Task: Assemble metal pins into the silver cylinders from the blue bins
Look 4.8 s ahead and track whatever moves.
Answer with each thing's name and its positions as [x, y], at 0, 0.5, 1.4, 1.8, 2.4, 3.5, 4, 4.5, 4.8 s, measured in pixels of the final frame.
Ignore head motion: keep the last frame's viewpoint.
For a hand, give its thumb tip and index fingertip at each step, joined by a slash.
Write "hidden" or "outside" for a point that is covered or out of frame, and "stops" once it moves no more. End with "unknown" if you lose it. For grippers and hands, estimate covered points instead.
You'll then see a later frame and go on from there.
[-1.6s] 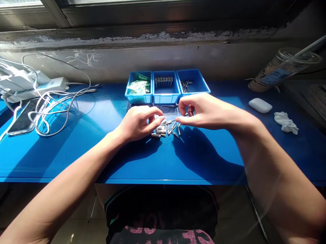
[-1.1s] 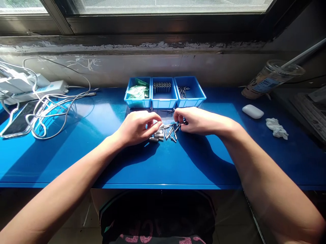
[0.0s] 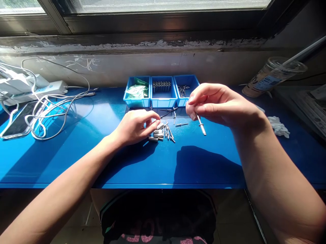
thin metal pin: [201, 125] [195, 83] hidden hidden hidden hidden hidden hidden hidden
thin metal pin: [181, 125] [181, 125] [181, 125] [181, 125] [178, 125] [195, 98] hidden hidden hidden
right hand: [193, 111]/[185, 104] [205, 81]/[199, 79] [189, 92]/[184, 91] [181, 129]/[176, 123] [179, 128]/[174, 125] [190, 82]/[198, 98] [190, 91]/[189, 86] [179, 122]/[178, 123] [181, 123]/[182, 123]

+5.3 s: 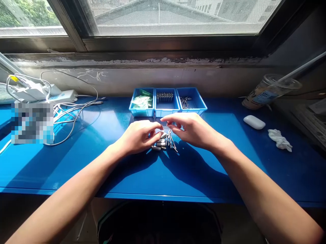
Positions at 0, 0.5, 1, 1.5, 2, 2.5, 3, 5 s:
thin metal pin: [169, 124] [201, 114] hidden hidden hidden hidden hidden hidden
thin metal pin: [175, 121] [175, 121] [175, 121] [177, 121] [183, 123] [193, 123] [206, 104] hidden
right hand: [172, 127]/[162, 123] [198, 100]/[201, 114] [193, 105]/[193, 106] [180, 125]/[179, 126] [182, 130]/[184, 129] [193, 122]/[189, 108] [202, 93]/[215, 103] [173, 124]/[173, 126]

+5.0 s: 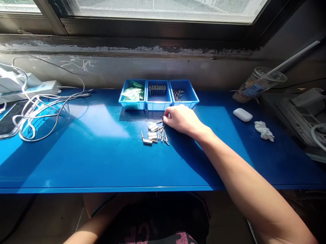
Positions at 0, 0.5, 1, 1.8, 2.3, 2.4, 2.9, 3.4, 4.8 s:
thin metal pin: [165, 117] [167, 120] [170, 116] [190, 86] hidden hidden hidden hidden hidden
right hand: [165, 117]/[166, 120] [169, 119]/[169, 122] [174, 119]/[172, 120] [192, 84]/[190, 88] [184, 95]/[183, 95] [181, 96]/[180, 96] [168, 124]/[163, 124] [172, 123]/[164, 125] [155, 129]/[141, 108]

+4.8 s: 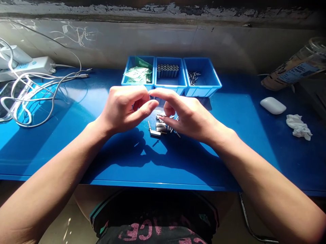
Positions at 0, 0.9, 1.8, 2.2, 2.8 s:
thin metal pin: hidden [165, 119] [161, 92] [159, 93] [162, 95]
left hand: [158, 104]/[145, 110] [161, 114]/[153, 120] [157, 97]/[153, 98] [153, 98]/[156, 102] [152, 100]/[152, 107]
right hand: [164, 118]/[148, 92] [162, 116]/[147, 85] [167, 90]/[167, 95] [167, 94]/[165, 93] [169, 93]/[165, 90]

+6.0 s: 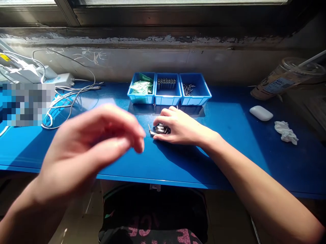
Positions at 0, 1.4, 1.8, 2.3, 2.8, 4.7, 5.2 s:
left hand: [130, 120]/[152, 115] [164, 122]/[169, 124] stops
right hand: [154, 138]/[155, 128] [169, 125]/[172, 125] [168, 120]/[172, 122] [174, 108]/[174, 109] [191, 93]/[184, 90] [189, 91]/[193, 89] [189, 93]/[192, 90]

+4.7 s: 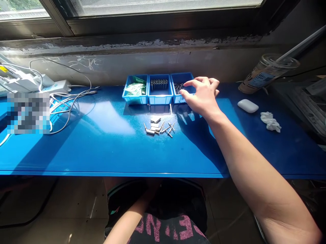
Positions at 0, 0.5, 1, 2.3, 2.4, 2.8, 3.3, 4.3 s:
right hand: [179, 90]/[183, 88] [180, 92]/[183, 89] [168, 114]/[166, 115] [172, 120]/[166, 119] [172, 120]/[166, 120] [177, 124]/[170, 123] [176, 127]/[173, 127] [179, 122]/[177, 120]

